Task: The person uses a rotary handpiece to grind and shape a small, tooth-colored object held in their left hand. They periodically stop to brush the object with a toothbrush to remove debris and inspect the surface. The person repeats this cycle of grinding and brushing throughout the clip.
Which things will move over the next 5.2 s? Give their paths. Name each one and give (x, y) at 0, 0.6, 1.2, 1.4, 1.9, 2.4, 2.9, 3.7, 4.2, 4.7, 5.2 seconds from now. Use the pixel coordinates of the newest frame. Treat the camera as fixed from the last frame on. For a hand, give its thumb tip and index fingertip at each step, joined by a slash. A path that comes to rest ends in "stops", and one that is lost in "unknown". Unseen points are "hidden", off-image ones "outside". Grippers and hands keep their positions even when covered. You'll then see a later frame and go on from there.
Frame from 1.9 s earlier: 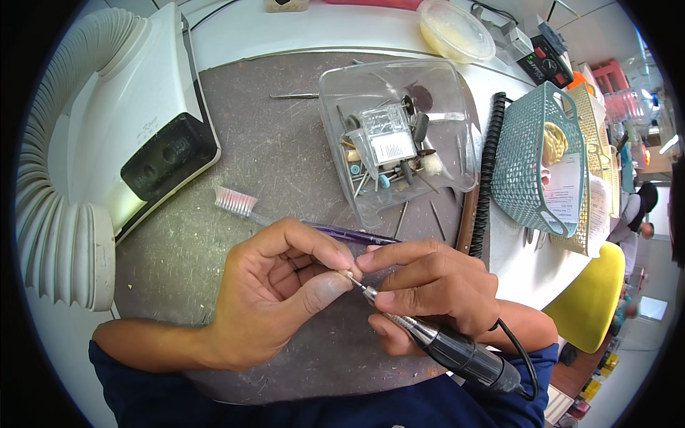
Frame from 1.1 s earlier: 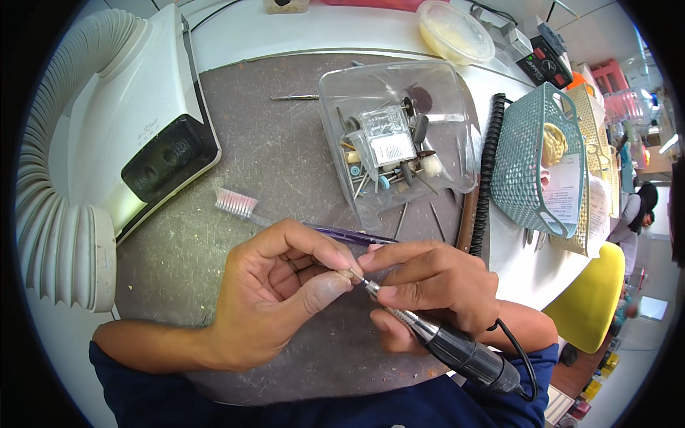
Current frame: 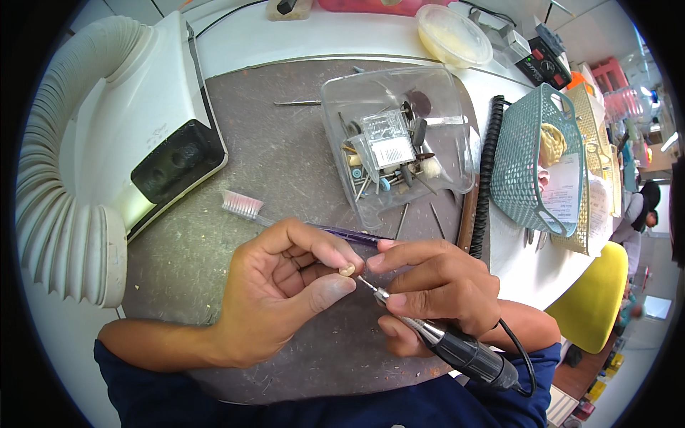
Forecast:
small tooth-colored dental crown: (347, 270) (350, 267) (352, 266) (352, 268) (348, 270) (347, 268) (341, 258) (332, 254) (325, 251) (327, 253) (333, 258)
black and silver rotary handpiece: (451, 343) (443, 352) (448, 348) (448, 348) (465, 310) (455, 306) (453, 305) (452, 308) stops
left hand: (345, 284)/(339, 260) (353, 286)/(342, 255) (349, 280)/(345, 253) (351, 283)/(347, 256) (344, 279)/(341, 259) (335, 266)/(348, 256) (330, 251)/(344, 252) (315, 238)/(323, 245) (321, 229)/(327, 242) (322, 230)/(328, 243) (324, 240)/(332, 242)
right hand: (373, 315)/(388, 300) (371, 329)/(385, 311) (374, 325)/(393, 307) (377, 325)/(392, 305) (394, 287)/(407, 259) (379, 279)/(388, 256) (379, 277)/(388, 256) (381, 277)/(390, 260) stops

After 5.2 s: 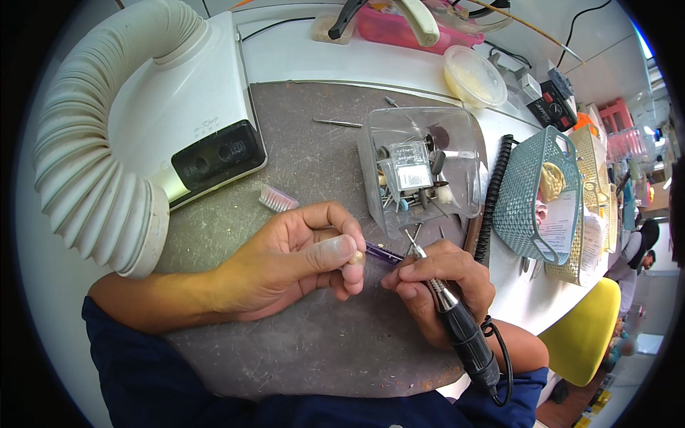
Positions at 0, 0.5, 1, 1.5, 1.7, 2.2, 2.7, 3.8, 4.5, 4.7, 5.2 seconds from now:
small tooth-colored dental crown: (356, 258) (360, 257) (366, 260) (367, 263) (364, 262) (365, 271) (366, 270) (365, 269) (370, 278) (368, 273) (366, 274)
black and silver rotary handpiece: (455, 318) (466, 328) (468, 337) (460, 336) (459, 334) (459, 333) (458, 334) (456, 338) (439, 356) (449, 346) (449, 339)
left hand: (352, 241)/(356, 245) (350, 252)/(361, 246) (357, 260)/(359, 248) (358, 267)/(365, 248) (357, 268)/(366, 249) (362, 283)/(369, 260) (361, 283)/(373, 260) (360, 277)/(369, 260) (362, 284)/(379, 263) (358, 282)/(373, 261) (358, 285)/(372, 263)
right hand: (392, 287)/(403, 271) (399, 318)/(404, 284) (405, 314)/(413, 289) (391, 315)/(427, 291) (393, 316)/(423, 288) (391, 319)/(421, 288) (384, 320)/(420, 289) (385, 323)/(415, 294) (377, 328)/(404, 316) (383, 318)/(414, 299) (386, 319)/(408, 294)

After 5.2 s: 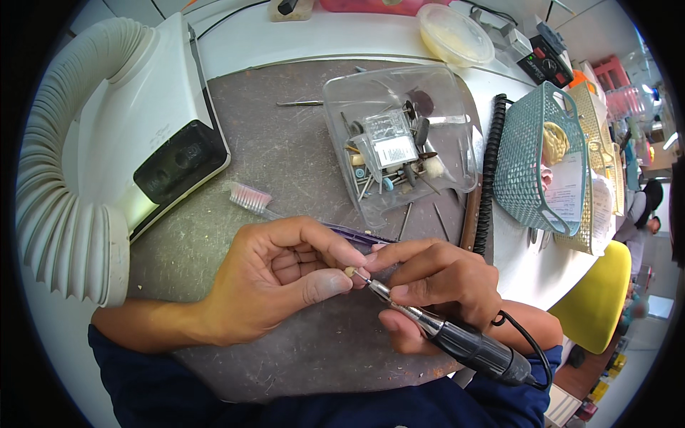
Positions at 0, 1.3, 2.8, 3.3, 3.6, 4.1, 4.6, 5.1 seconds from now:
small tooth-colored dental crown: (350, 272) (320, 276) (329, 268) (339, 276) (335, 276) (310, 258) hidden hidden
black and silver rotary handpiece: (449, 337) (446, 341) (461, 336) (467, 336) (465, 340) (435, 326) (474, 245) (381, 299)
left hand: (342, 285)/(355, 259) (316, 288)/(311, 259) (324, 279)/(322, 250) (333, 286)/(339, 262) (328, 285)/(334, 260) (305, 270)/(304, 242) (310, 248)/(302, 227) (308, 237)/(295, 224)
right hand: (379, 317)/(398, 292) (362, 313)/(381, 294) (375, 304)/(390, 285) (379, 311)/(395, 291) (376, 313)/(392, 294) (370, 307)/(385, 291) (386, 287)/(400, 271) (385, 322)/(401, 290)

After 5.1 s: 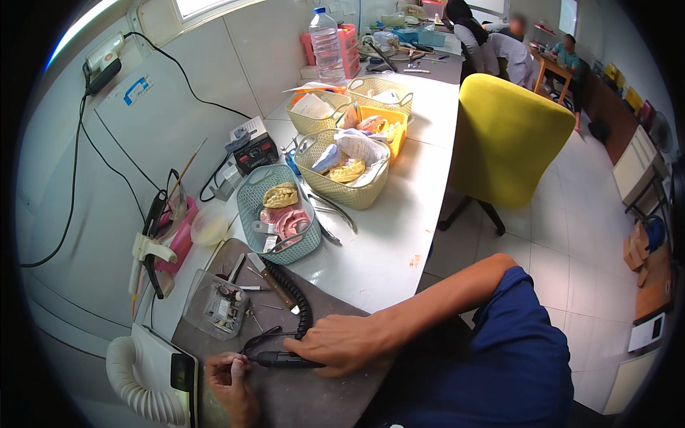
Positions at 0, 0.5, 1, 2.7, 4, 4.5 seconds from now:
black and silver rotary handpiece: (280, 360) (275, 357) (275, 357) (270, 311) (289, 343) (290, 340)
left hand: (240, 362)/(233, 362) (235, 373)/(230, 374) (232, 377)/(225, 372) (246, 356)/(247, 346) (258, 363)/(249, 354) (256, 363)/(250, 354)
right hand: (316, 368)/(302, 347) (331, 364)/(316, 346) (339, 366)/(325, 350) (239, 328)/(228, 322) (270, 360)/(259, 348) (269, 359)/(260, 347)

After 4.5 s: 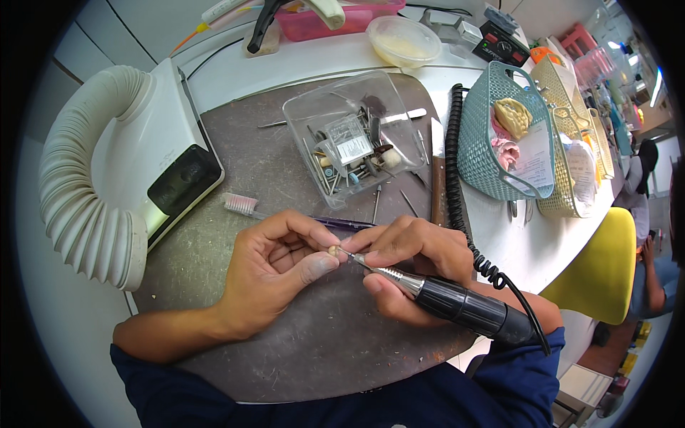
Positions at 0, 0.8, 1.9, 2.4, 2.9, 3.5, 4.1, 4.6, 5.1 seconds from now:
small tooth-colored dental crown: (334, 250) (333, 256) (322, 259) (316, 264) (327, 251) (330, 260) (334, 268) stops
black and silver rotary handpiece: (440, 297) (435, 300) (417, 297) (412, 285) (450, 282) (494, 267) (538, 393) (550, 403) (454, 334)
left hand: (330, 261)/(330, 242) (331, 264)/(327, 245) (319, 270)/(311, 247) (315, 274)/(307, 247) (323, 260)/(318, 239) (346, 287)/(354, 277) (431, 372)/(452, 353) (442, 363)/(459, 336) (442, 372)/(451, 339)
right hand: (367, 281)/(373, 260) (360, 283)/(368, 260) (357, 283)/(358, 261) (355, 283)/(358, 265) (380, 274)/(381, 252) (493, 299)/(492, 221) (563, 405)/(561, 387) (567, 417)/(576, 341) (468, 339)/(430, 300)

